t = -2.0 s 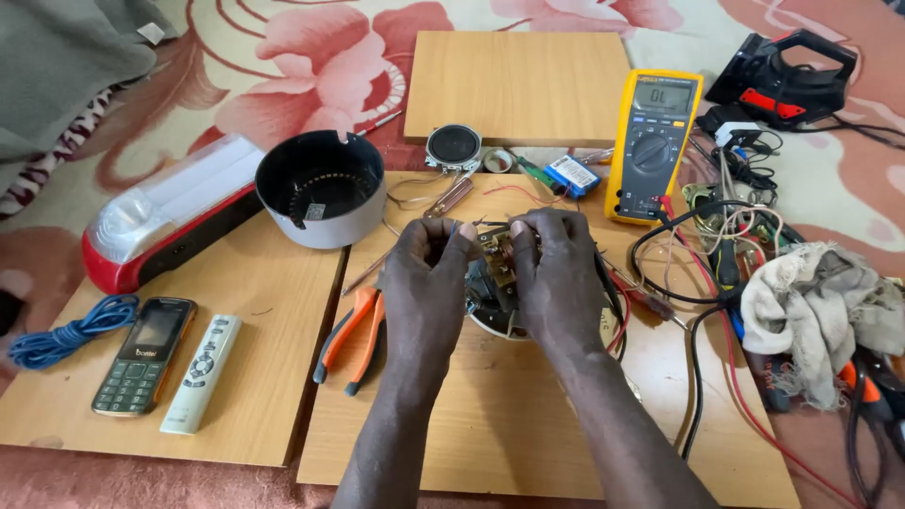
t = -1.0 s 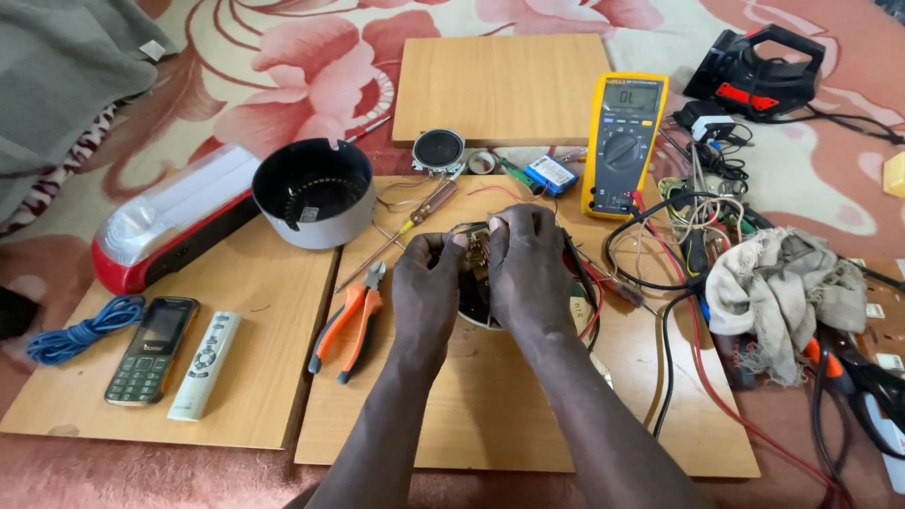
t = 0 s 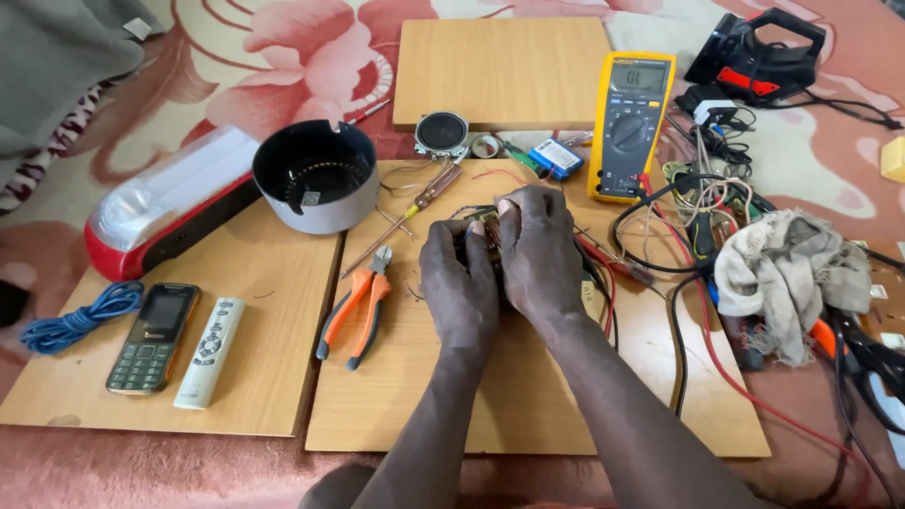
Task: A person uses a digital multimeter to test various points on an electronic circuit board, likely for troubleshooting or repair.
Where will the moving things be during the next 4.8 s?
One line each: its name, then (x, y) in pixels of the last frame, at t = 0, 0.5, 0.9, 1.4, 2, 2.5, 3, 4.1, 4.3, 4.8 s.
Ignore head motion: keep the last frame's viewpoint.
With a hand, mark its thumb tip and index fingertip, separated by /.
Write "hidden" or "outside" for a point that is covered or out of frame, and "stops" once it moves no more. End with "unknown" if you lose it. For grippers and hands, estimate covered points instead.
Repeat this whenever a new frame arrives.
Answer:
left hand: (477, 224)/(475, 226) (476, 222)/(471, 226) (471, 215)/(469, 217) (466, 214)/(464, 217) (468, 215)/(471, 217) (472, 242)/(467, 242) (472, 229)/(478, 217) (498, 229)/(492, 222) (499, 232)/(498, 220) (506, 232)/(504, 229)
right hand: (506, 204)/(508, 208) (503, 201)/(506, 205) (503, 201)/(503, 203) (503, 199)/(502, 203) (505, 199)/(503, 201) (513, 215)/(510, 206) (514, 231)/(513, 212) stops

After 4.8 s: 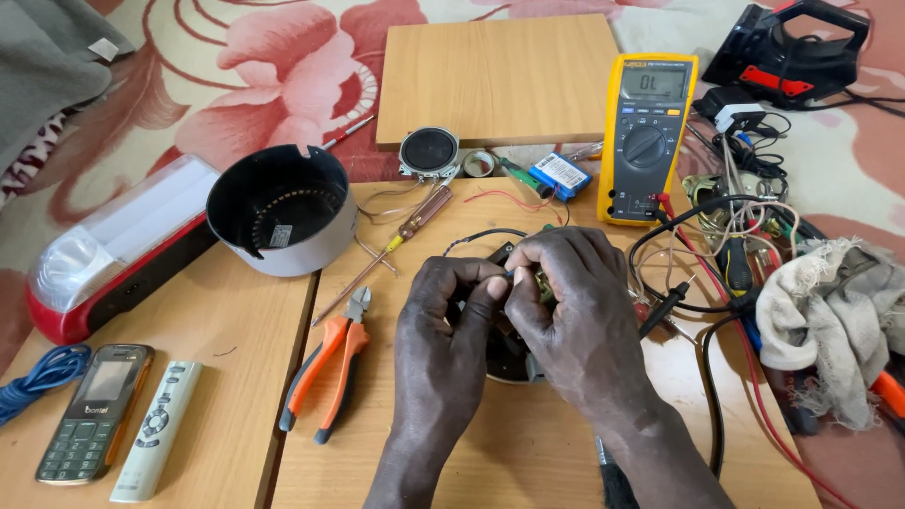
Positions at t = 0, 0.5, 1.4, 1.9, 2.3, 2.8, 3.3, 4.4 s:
left hand: (500, 288)/(498, 283) (479, 274)/(484, 269) (493, 279)/(491, 277) (495, 285)/(495, 275) (498, 283)/(498, 278) (499, 277)/(497, 274) (502, 280)/(506, 276) (492, 256)/(502, 262)
right hand: (511, 281)/(517, 267) (525, 269)/(533, 250) (509, 276)/(510, 260) (513, 282)/(513, 266) (516, 283)/(515, 265) (513, 279)/(514, 260) (505, 279)/(520, 264) (515, 262)/(518, 242)

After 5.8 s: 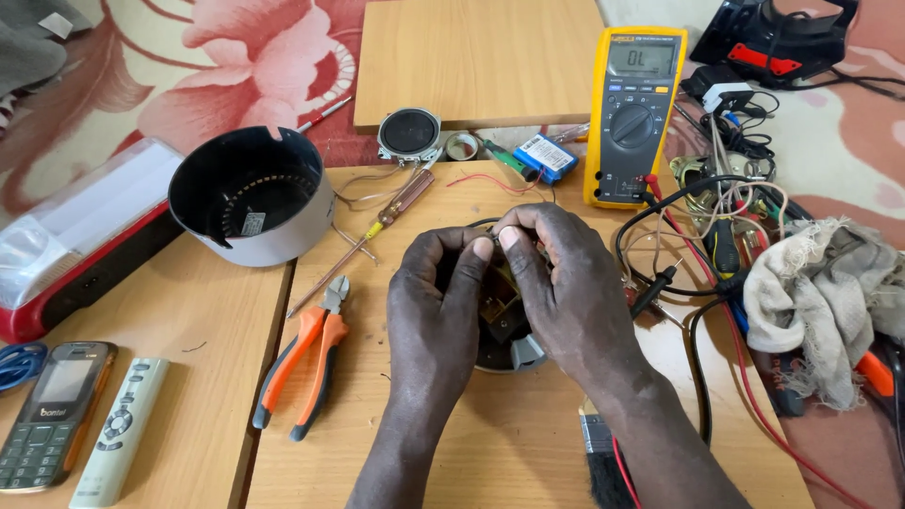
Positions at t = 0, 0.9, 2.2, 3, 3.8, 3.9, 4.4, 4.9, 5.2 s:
right hand: (509, 230)/(497, 224) (504, 236)/(500, 224) (512, 245)/(506, 236) (508, 239)/(504, 230) (525, 235)/(512, 236) (541, 224)/(529, 231) (575, 204)/(582, 193) (509, 232)/(506, 228) (513, 219)/(515, 228)

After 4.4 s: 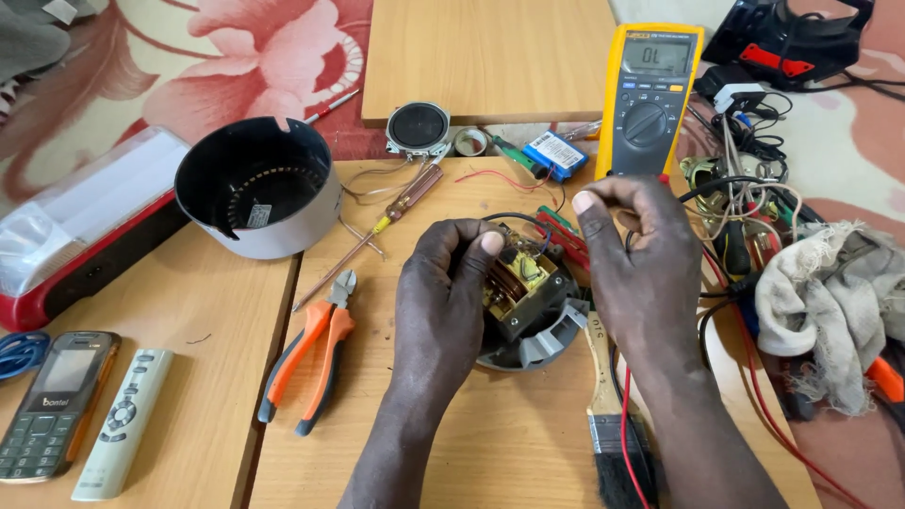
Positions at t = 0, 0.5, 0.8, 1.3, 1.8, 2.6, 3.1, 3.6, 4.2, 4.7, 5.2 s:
round electric motor assembly with wires: (523, 300) (517, 301) (515, 301) (519, 297) (516, 300) (514, 296) (512, 301) stops
black multimeter probe: (666, 290) (666, 290) (666, 290) (666, 290) (666, 290) (666, 290) (666, 290) (666, 290) (666, 290) (635, 283) (589, 253)
left hand: (496, 239)/(503, 242) (498, 240)/(505, 248) (502, 234)/(507, 244) (496, 229)/(506, 241) (445, 224)/(457, 217) (471, 221)/(451, 230) (468, 224)/(470, 229) (488, 242)/(487, 241) (441, 218)/(436, 222) (437, 221)/(435, 224) (441, 219)/(452, 211)
right hand: (584, 203)/(591, 192) (517, 230)/(514, 226) (522, 217)/(522, 226) (569, 195)/(544, 211) (646, 180)/(634, 186) (746, 174)/(707, 186) (541, 218)/(540, 207) (507, 248)/(517, 241) (635, 188)/(628, 188) (627, 278)/(660, 257) (577, 267)/(590, 234)

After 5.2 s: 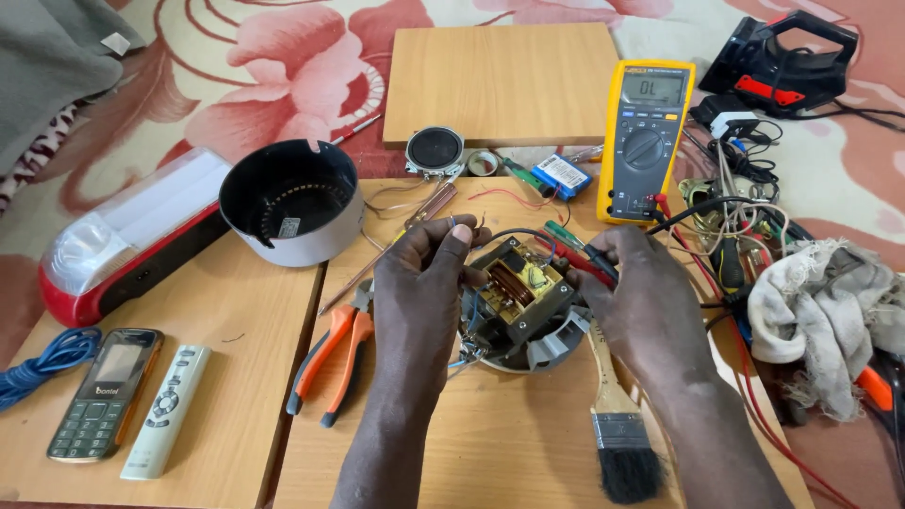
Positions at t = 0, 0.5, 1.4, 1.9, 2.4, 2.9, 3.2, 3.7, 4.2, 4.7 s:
red multimeter probe: (573, 256) (573, 256) (526, 248) (506, 243) (509, 243) (515, 251) (520, 249) (560, 235) (572, 263) (573, 258)
black multimeter probe: (601, 263) (610, 259) (566, 266) (555, 276) (558, 277) (565, 260) (558, 264) (585, 248) hidden hidden
left hand: (463, 230)/(473, 223) (466, 236)/(472, 219) (487, 232)/(490, 235) (471, 230)/(480, 238) (472, 232)/(478, 236) (474, 232)/(479, 239) (467, 234)/(475, 237) (476, 249)/(471, 234) (496, 248)/(488, 237) (497, 253)/(487, 231)
right hand: (588, 277)/(600, 247) (600, 275)/(603, 246) (547, 261)/(536, 232) (520, 276)/(512, 257) (520, 275)/(512, 263) (536, 267)/(532, 222) (537, 266)/(534, 237) (567, 248)/(576, 226) (528, 239)/(531, 232) (514, 253)/(515, 250)

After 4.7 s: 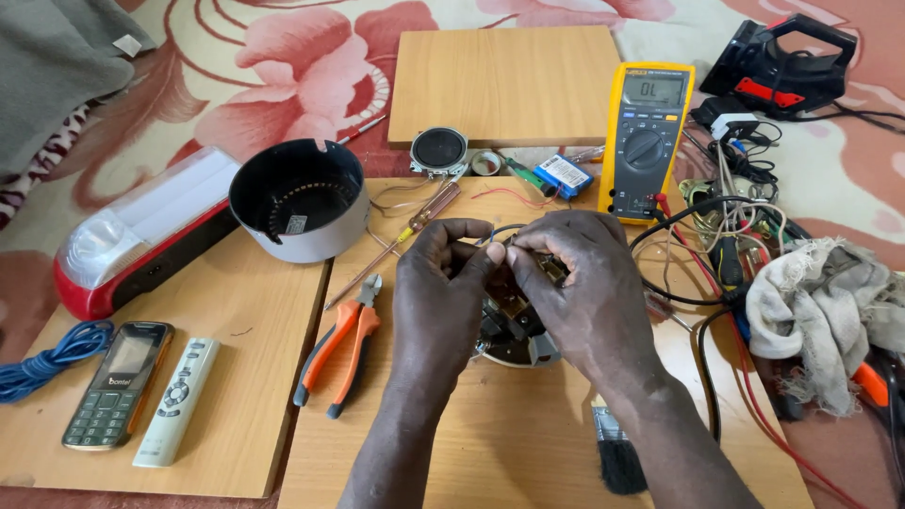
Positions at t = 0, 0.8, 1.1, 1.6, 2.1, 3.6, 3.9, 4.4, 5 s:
red multimeter probe: (568, 253) (569, 250) (586, 264) (585, 239) (529, 244) (410, 273) (394, 276) (397, 284) (412, 282)
black multimeter probe: hidden (598, 298) (620, 249) (615, 250) (578, 262) (562, 277) (599, 248) (599, 252) (594, 256)
left hand: (498, 251)/(489, 230) (492, 241)/(474, 227) (489, 243)/(481, 233) (488, 239)/(489, 234) (503, 242)/(502, 235) (373, 234)/(379, 245) (347, 235)/(355, 244) (365, 235)/(366, 248) (381, 235)/(378, 249)
right hand: (514, 251)/(516, 248) (589, 299)/(582, 269) (613, 271)/(603, 259) (596, 261)/(598, 237) (549, 260)/(542, 232) (528, 285)/(511, 254) (570, 255)/(569, 241) (575, 245)/(561, 243) (565, 250)/(552, 247)

